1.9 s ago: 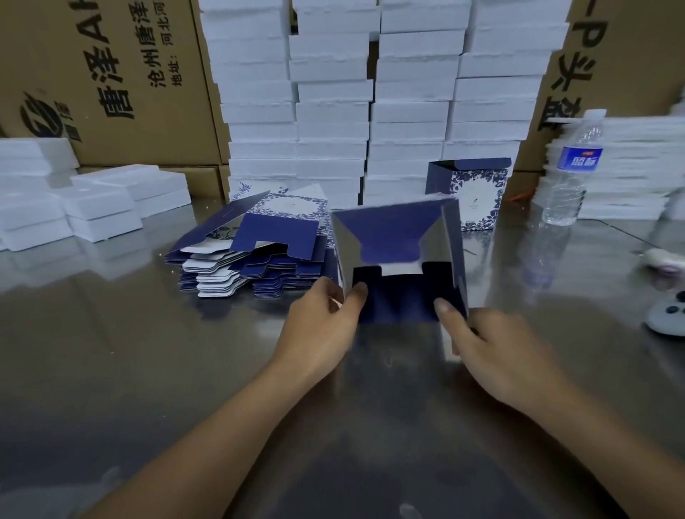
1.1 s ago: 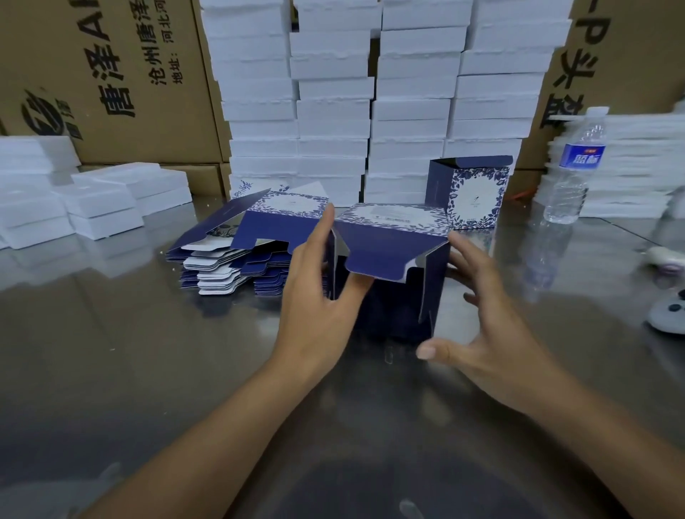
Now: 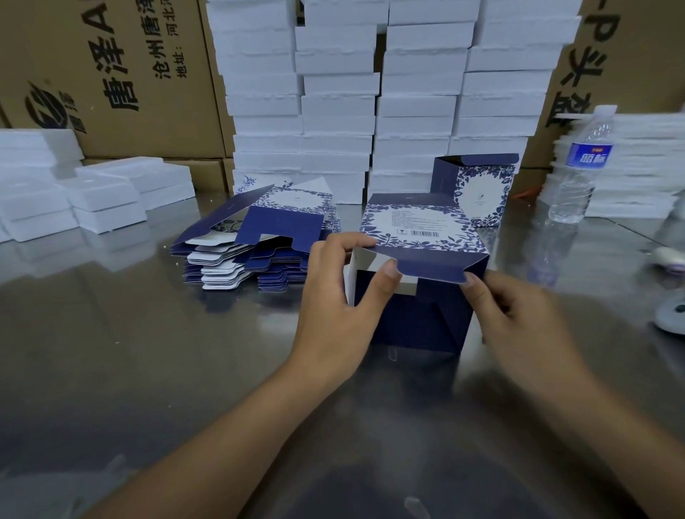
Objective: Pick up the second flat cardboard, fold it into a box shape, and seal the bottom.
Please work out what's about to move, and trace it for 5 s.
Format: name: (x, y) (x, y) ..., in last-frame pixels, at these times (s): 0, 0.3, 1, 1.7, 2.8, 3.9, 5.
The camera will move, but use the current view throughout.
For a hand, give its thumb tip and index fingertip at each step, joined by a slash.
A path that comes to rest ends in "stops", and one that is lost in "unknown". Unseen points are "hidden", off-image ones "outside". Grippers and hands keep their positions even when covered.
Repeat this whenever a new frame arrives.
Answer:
navy floral cardboard box: (417, 271) (422, 272) (417, 269) (415, 268) (397, 269) (447, 288) (436, 286)
left hand: (396, 263)/(381, 244) (402, 267)/(387, 244) (398, 265)/(381, 245) (397, 260)/(377, 242) (359, 236)/(353, 232) (411, 287)/(375, 298) (379, 265)/(351, 302)
right hand: (465, 274)/(481, 312) (471, 270)/(490, 311) (444, 303)/(469, 332) (436, 321)/(469, 346) (448, 302)/(473, 310) (497, 249)/(488, 257) (486, 256)/(476, 256)

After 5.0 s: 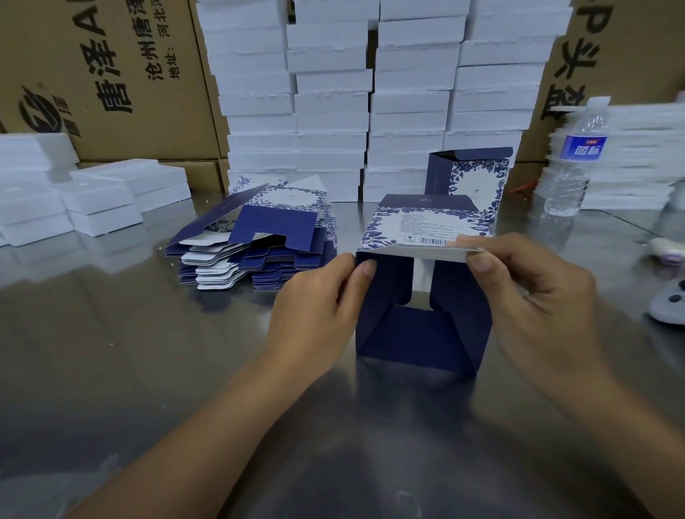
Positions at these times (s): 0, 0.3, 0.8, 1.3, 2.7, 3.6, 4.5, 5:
navy floral cardboard box: (425, 280) (428, 279) (431, 277) (430, 277) (422, 285) (413, 289) (415, 287) (414, 280)
left hand: (370, 260)/(342, 299) (381, 293)/(348, 323) (385, 318)/(354, 338) (383, 330)/(364, 327) (411, 273)/(409, 240) (416, 262)/(412, 264) (386, 250)/(385, 262) (372, 246)/(372, 259)
right hand: (473, 249)/(464, 249) (491, 245)/(463, 246) (492, 243)/(466, 246) (478, 248)/(467, 249) (430, 276)/(434, 253) (435, 263)/(425, 268) (452, 260)/(448, 252) (461, 252)/(453, 251)

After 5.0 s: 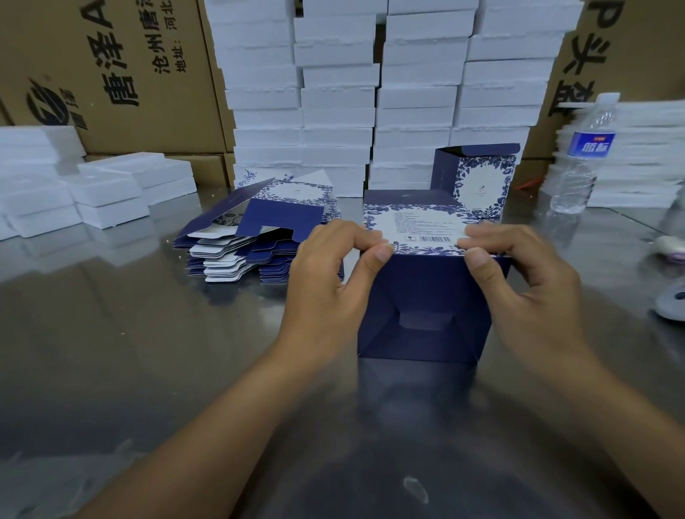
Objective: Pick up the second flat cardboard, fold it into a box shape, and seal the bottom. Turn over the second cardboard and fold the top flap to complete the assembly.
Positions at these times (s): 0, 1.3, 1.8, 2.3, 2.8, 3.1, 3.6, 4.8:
navy floral cardboard box: (423, 273) (426, 271) (431, 268) (432, 269) (392, 260) (388, 246) (434, 220) (411, 232)
left hand: (381, 239)/(381, 252) (385, 249)/(382, 233) (405, 272)/(375, 203) (402, 264)/(377, 197) (322, 220)/(353, 208) (305, 244)/(334, 234) (311, 248)/(318, 234) (337, 228)/(356, 214)
right hand: (470, 246)/(461, 245) (471, 253)/(472, 233) (446, 275)/(482, 223) (446, 269)/(491, 216) (464, 252)/(471, 235) (464, 258)/(441, 251) (498, 239)/(506, 211) (464, 274)/(431, 244)

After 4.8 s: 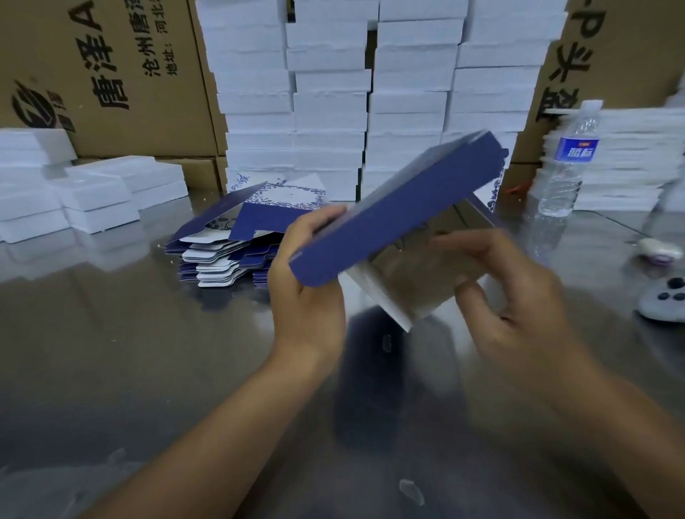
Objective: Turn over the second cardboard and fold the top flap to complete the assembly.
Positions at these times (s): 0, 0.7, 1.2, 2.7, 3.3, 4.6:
navy floral cardboard box: (405, 235) (428, 232) (418, 233) (392, 265) (408, 272) (412, 275)
left hand: (331, 232)/(350, 218) (328, 214)/(324, 273) (324, 222)/(312, 281) (313, 197)/(309, 234) (362, 233)/(331, 251) (351, 235)/(352, 255)
right hand: (456, 276)/(424, 248) (404, 248)/(404, 235) (414, 271)/(419, 261) (396, 257)/(408, 246) (420, 253)/(424, 273) (457, 234)/(461, 270)

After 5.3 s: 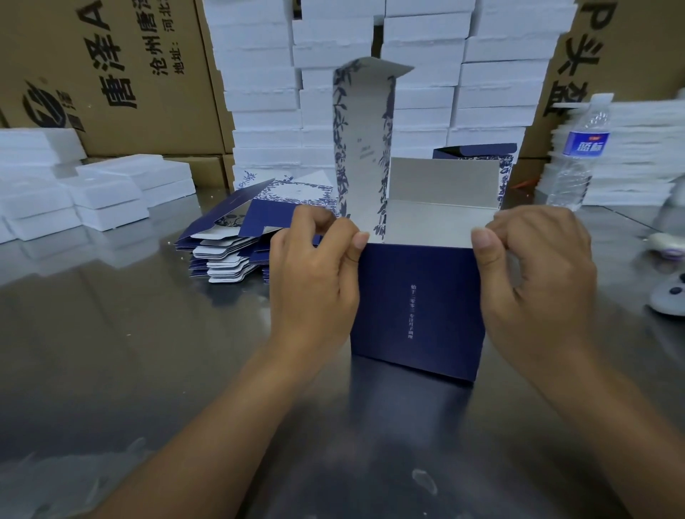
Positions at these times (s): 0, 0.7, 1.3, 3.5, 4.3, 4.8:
navy floral cardboard box: (420, 278) (406, 304) (414, 303) (443, 311) (441, 335) (437, 334)
left hand: (346, 222)/(346, 248) (323, 210)/(336, 217) (333, 226)/(358, 210) (334, 212)/(367, 224) (373, 233)/(388, 215) (436, 224)/(422, 235)
right hand: (491, 222)/(490, 251) (464, 227)/(482, 262) (466, 250)/(495, 286) (466, 215)/(431, 215) (437, 226)/(443, 237) (440, 226)/(451, 234)

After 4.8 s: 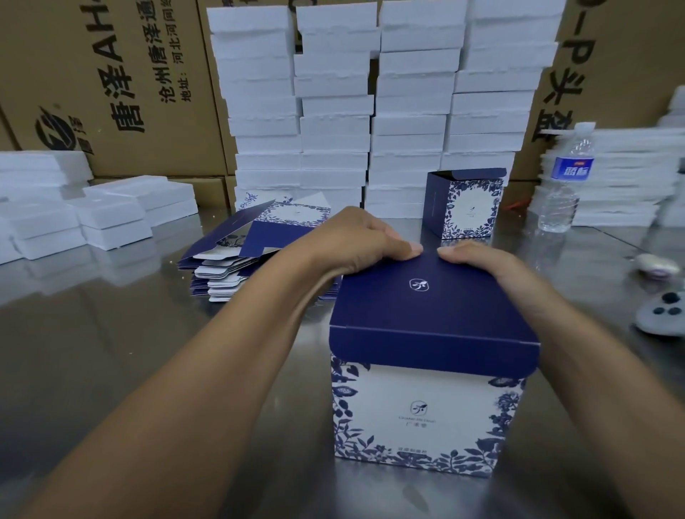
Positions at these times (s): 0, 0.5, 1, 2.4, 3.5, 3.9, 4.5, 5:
navy floral cardboard box: (428, 353) (427, 355) (438, 356) (420, 312) (396, 299) (398, 300) (396, 296) (401, 293)
left hand: (425, 248)/(413, 258) (378, 247)/(380, 257) (367, 244)/(354, 265) (400, 263)/(390, 255) (377, 256)/(379, 253) (369, 256)/(379, 246) (354, 246)/(369, 243) (339, 241)/(363, 237)
right hand: (430, 249)/(440, 257) (432, 248)/(442, 259) (452, 236)/(452, 249) (493, 213)/(469, 215) (416, 256)/(418, 258) (431, 251)/(434, 252) (443, 245)/(432, 251) (465, 239)/(450, 242)

